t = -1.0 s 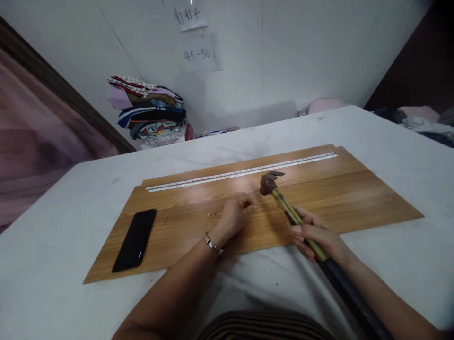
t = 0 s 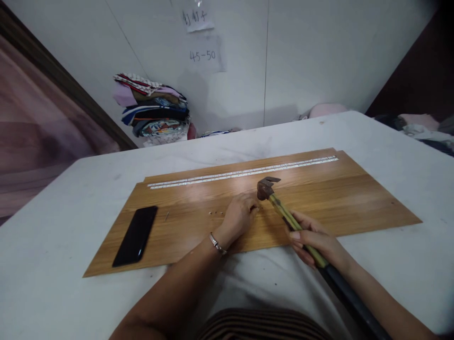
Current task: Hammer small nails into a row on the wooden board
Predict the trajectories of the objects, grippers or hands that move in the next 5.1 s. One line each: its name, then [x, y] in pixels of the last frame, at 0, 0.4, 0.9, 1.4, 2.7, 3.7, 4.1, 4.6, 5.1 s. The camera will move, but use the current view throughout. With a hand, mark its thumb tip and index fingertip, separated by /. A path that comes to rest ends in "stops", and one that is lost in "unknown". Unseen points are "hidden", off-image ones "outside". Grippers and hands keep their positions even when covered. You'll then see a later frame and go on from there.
claw hammer with yellow and black handle: [311, 248] [311, 254] [308, 255] stops
left hand: [257, 209]/[262, 210] [246, 222]/[244, 226] [240, 231]/[235, 239] stops
right hand: [289, 233]/[275, 214] [287, 240]/[272, 220] [284, 241]/[279, 232] [285, 243]/[284, 236] [283, 240]/[283, 234] stops

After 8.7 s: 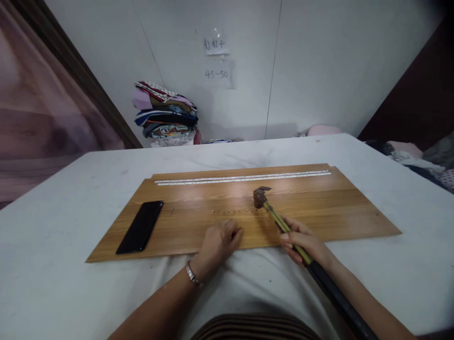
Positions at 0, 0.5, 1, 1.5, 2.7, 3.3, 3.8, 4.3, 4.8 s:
right hand: [280, 235]/[276, 228] [280, 235]/[273, 227] [279, 235]/[271, 225] [278, 236]/[271, 226] [278, 236]/[268, 223] stops

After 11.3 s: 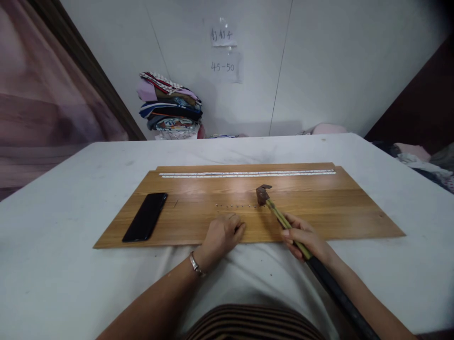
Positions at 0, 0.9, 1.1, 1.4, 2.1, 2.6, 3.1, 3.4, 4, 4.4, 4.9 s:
right hand: [282, 232]/[272, 220] [280, 232]/[271, 219] [281, 231]/[273, 220] [281, 232]/[271, 219] [280, 231]/[271, 219] [281, 232]/[272, 220] [280, 232]/[274, 222] [281, 232]/[276, 225] [281, 231]/[279, 226] [280, 231]/[278, 226] [280, 232]/[276, 225]

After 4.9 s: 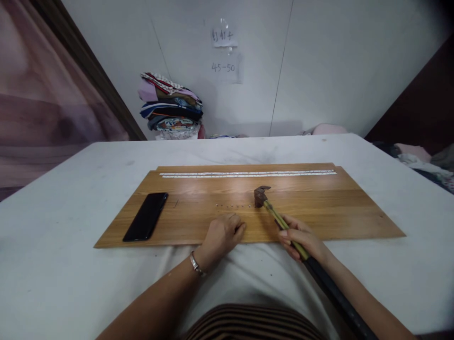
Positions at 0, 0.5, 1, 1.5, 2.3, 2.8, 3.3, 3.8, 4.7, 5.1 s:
right hand: [280, 233]/[276, 225] [280, 231]/[279, 226] [281, 233]/[278, 226] [281, 232]/[280, 227] [279, 234]/[268, 218] [279, 232]/[271, 222] [279, 233]/[267, 218] [279, 233]/[274, 225] [279, 232]/[268, 219] [279, 232]/[269, 220]

